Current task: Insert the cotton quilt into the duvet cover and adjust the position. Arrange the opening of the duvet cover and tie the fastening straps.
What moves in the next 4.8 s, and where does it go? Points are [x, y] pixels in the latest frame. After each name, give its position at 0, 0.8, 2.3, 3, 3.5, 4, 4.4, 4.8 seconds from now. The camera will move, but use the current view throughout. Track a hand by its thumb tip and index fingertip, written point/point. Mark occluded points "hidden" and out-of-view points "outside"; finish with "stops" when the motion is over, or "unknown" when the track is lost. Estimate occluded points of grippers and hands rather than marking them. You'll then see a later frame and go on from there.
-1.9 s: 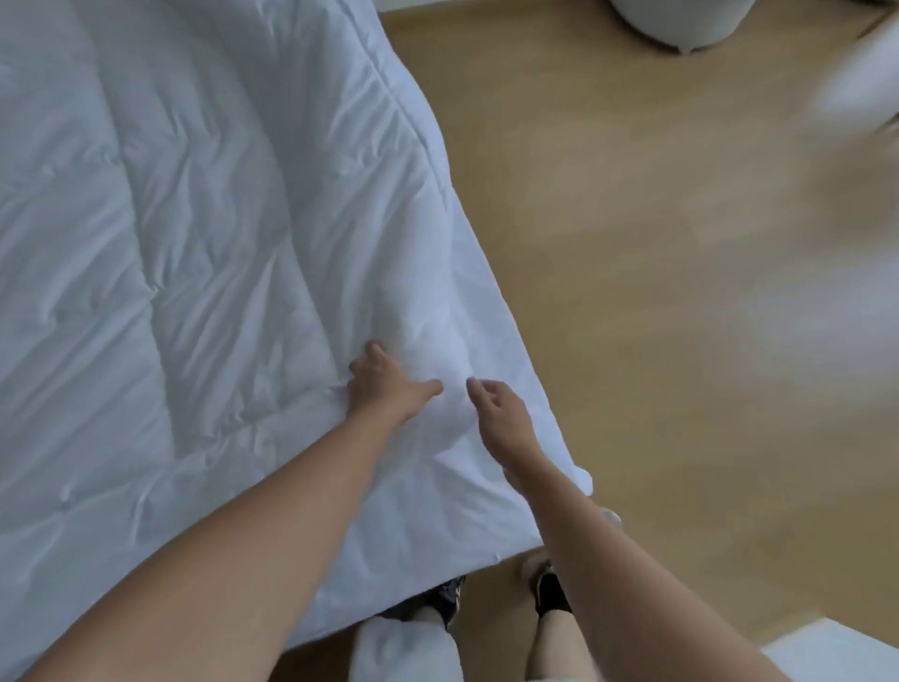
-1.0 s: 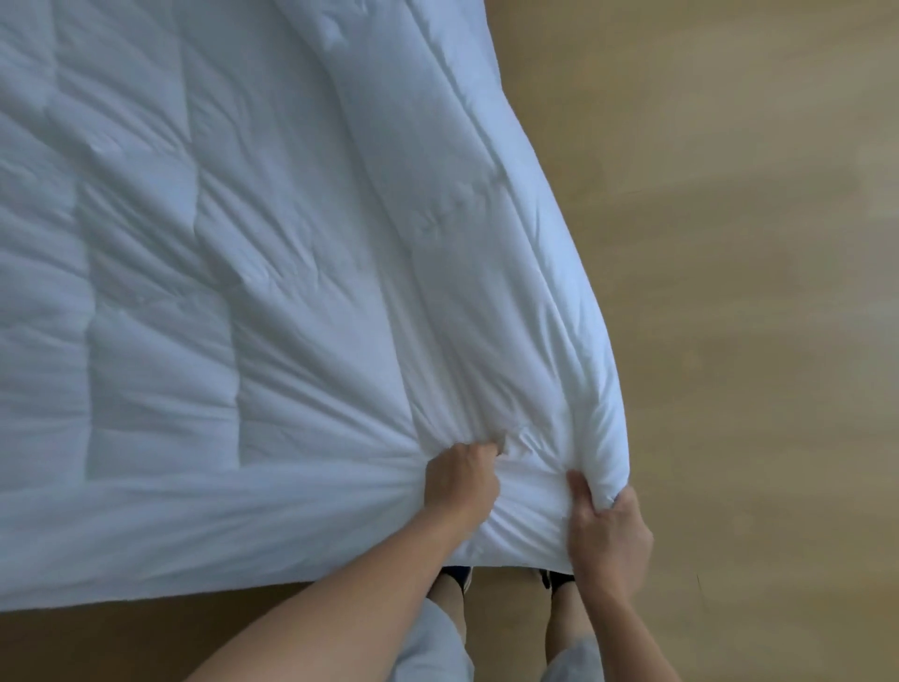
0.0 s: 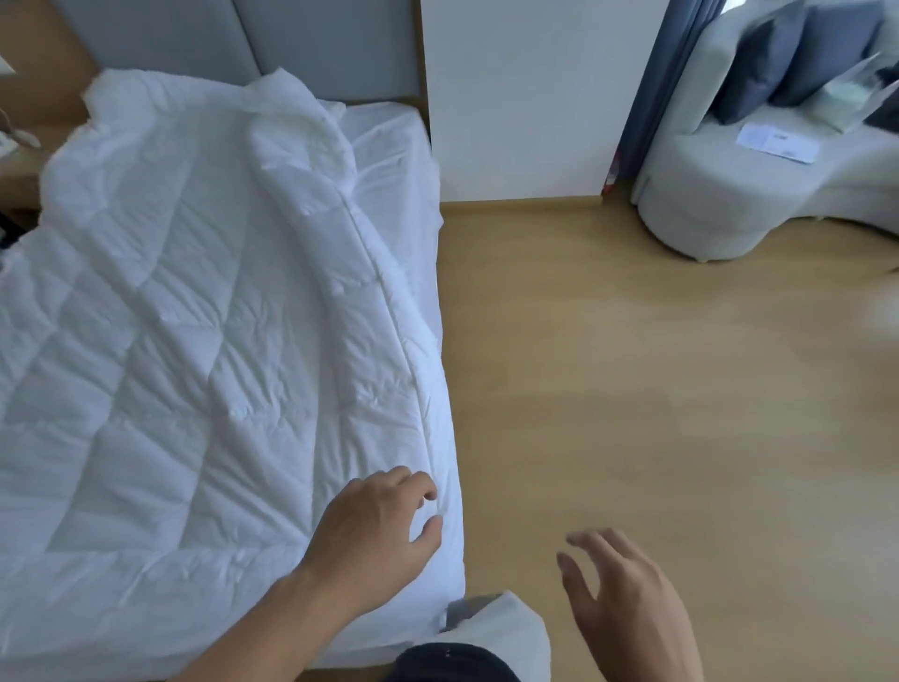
white quilted cotton comforter: [204, 359] [204, 359] [204, 359] [204, 359] [224, 185] [217, 220] [218, 232] [226, 243]
white duvet cover with yellow lettering: [332, 110] [332, 110] [332, 110] [332, 110] [332, 110] [328, 183] [332, 207] [332, 207]
left hand: [443, 507]/[440, 488] [434, 231]/[424, 227] [388, 44]/[380, 51] [349, 102]/[331, 113] [314, 146]/[271, 147] [236, 162]/[207, 147] [241, 173]/[219, 160] [245, 176]/[223, 170]
right hand: [565, 563]/[567, 556] [579, 196]/[584, 190] [461, 53]/[458, 37] [352, 102]/[350, 105] [329, 148]/[321, 147] [343, 128]/[339, 130] [334, 169]/[319, 169] [323, 193]/[320, 192]

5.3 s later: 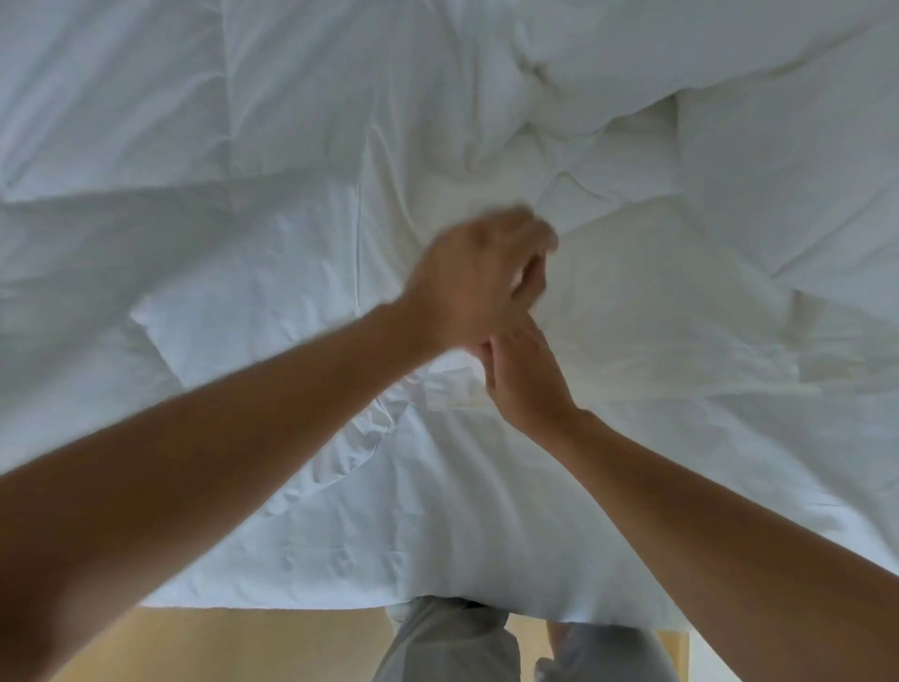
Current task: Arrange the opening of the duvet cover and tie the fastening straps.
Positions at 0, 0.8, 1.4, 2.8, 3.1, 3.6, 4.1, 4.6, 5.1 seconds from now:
white duvet cover with yellow lettering: [618, 309] [628, 289] [612, 306] [671, 316] [671, 322] [654, 320] [654, 320] [637, 339] [739, 403]
left hand: [530, 259]/[535, 247] [515, 285]/[522, 276] [605, 393]/[597, 426] [720, 405]/[710, 402] [701, 442]/[744, 419] [780, 515]/[811, 475] [799, 528]/[783, 541] [743, 554]/[741, 616] unknown
right hand: [486, 347]/[484, 333] [576, 373]/[589, 389] [640, 365]/[651, 372] [815, 435]/[832, 513] [812, 425]/[845, 506] [851, 435]/[864, 511] [826, 448]/[854, 524] [791, 543]/[755, 486] unknown

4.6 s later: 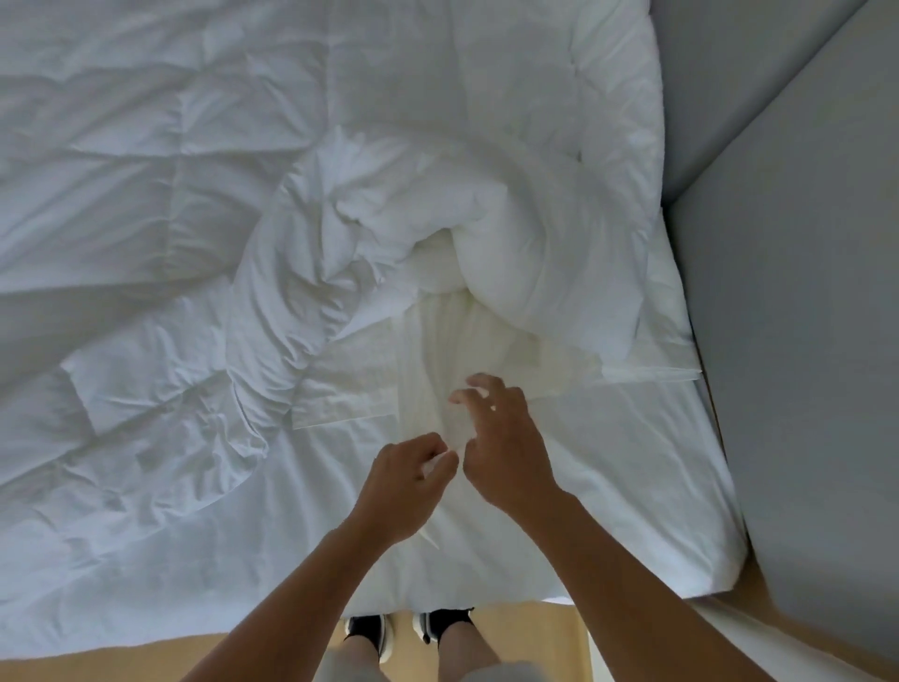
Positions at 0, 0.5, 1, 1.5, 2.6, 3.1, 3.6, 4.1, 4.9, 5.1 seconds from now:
white duvet cover with yellow lettering: [457, 373] [459, 395] hidden hidden hidden hidden hidden hidden hidden hidden
left hand: [449, 452]/[436, 479] [494, 341]/[429, 428] unknown
right hand: [480, 445]/[456, 412] [409, 411]/[433, 356] unknown

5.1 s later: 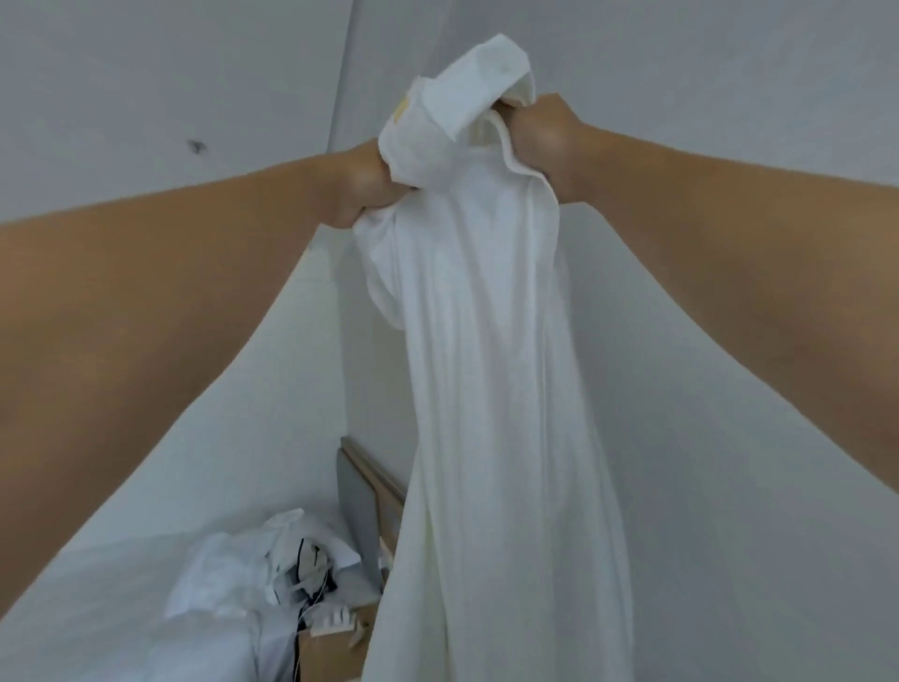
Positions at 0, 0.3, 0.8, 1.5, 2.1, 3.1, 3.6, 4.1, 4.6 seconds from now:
white duvet cover with yellow lettering: [499, 394] outside outside hidden outside outside outside outside outside
left hand: [446, 180]/[450, 180] [397, 568]/[405, 555] outside outside outside outside outside outside outside
right hand: [487, 120]/[485, 145] [465, 508]/[453, 514] outside outside outside outside outside outside outside

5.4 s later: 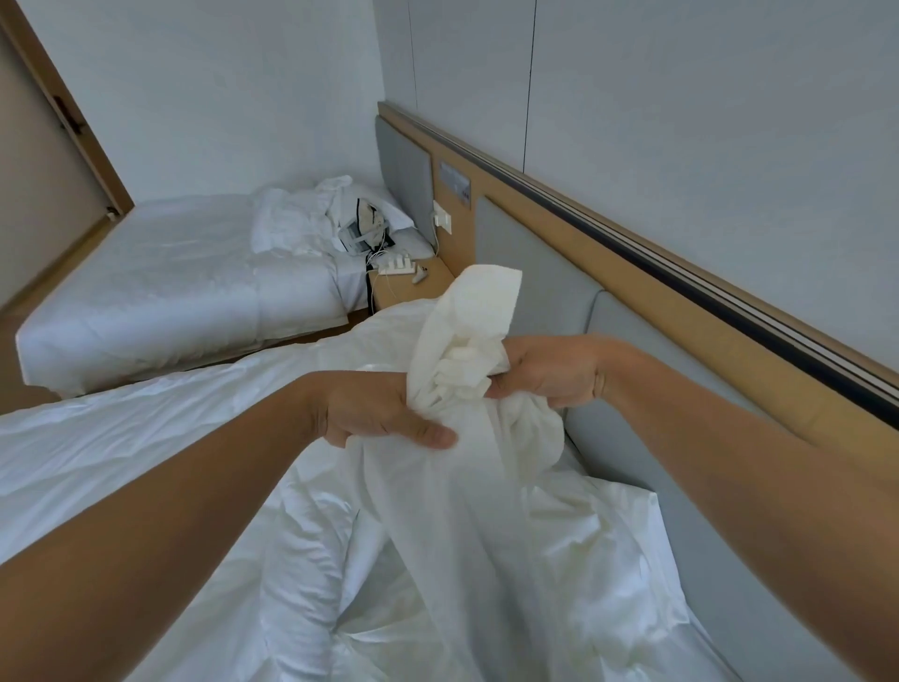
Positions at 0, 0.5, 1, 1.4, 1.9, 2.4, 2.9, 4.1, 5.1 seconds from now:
white duvet cover with yellow lettering: [471, 492] [492, 488] [495, 485] [494, 486] [504, 489] [490, 487] [502, 487] [527, 504] [585, 555]
left hand: [450, 440]/[474, 427] [465, 429]/[480, 398] [452, 411]/[468, 399] [472, 453]/[489, 405] [457, 428]/[478, 417] [451, 455]/[476, 419] [466, 410]/[476, 421] [513, 471]/[529, 420] [585, 572]/[585, 500]
right hand: [473, 399]/[452, 397] [486, 429]/[452, 412] [502, 464]/[469, 437] [484, 421]/[466, 416] [498, 473]/[476, 443] [465, 415]/[445, 398] [481, 459]/[462, 404] [520, 426]/[498, 419] [569, 477]/[549, 483]

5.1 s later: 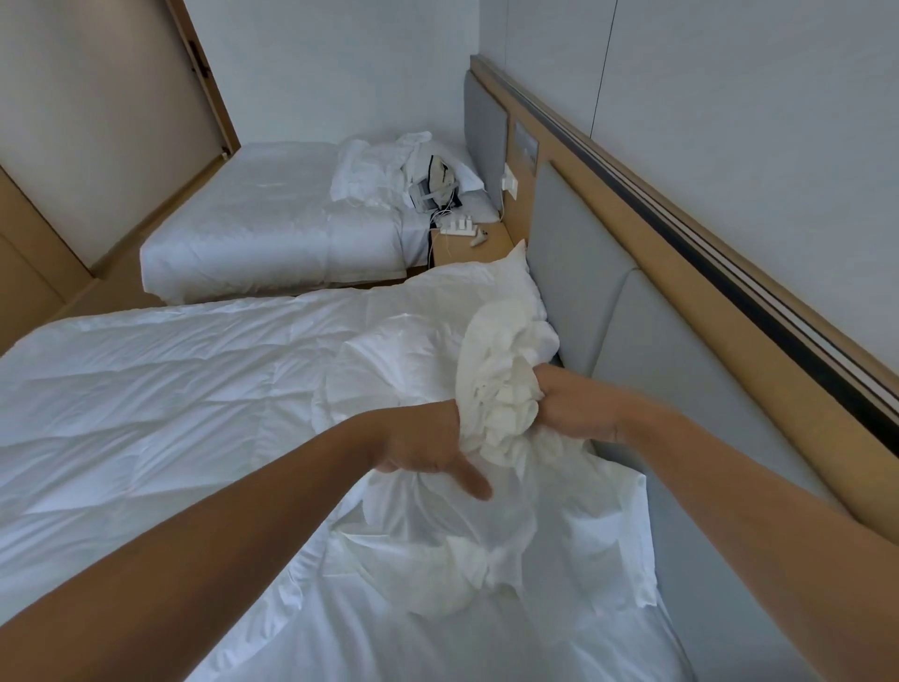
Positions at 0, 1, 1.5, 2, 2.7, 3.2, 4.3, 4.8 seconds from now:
white duvet cover with yellow lettering: [506, 485] [526, 495] [523, 482] [496, 435] [494, 436] [487, 440] [490, 419] [479, 444]
left hand: [493, 493]/[517, 441] [515, 439]/[521, 426] [525, 475]/[546, 427] [505, 365]/[524, 342] [483, 390]/[504, 358] [472, 367]/[471, 377] [489, 370]/[509, 332] [477, 382]/[484, 387]
right hand: [511, 420]/[495, 423] [535, 482]/[511, 447] [517, 413]/[498, 407] [503, 334]/[486, 325] [486, 356]/[482, 350] [490, 429]/[468, 409] [486, 364]/[476, 343] [472, 460]/[459, 428]

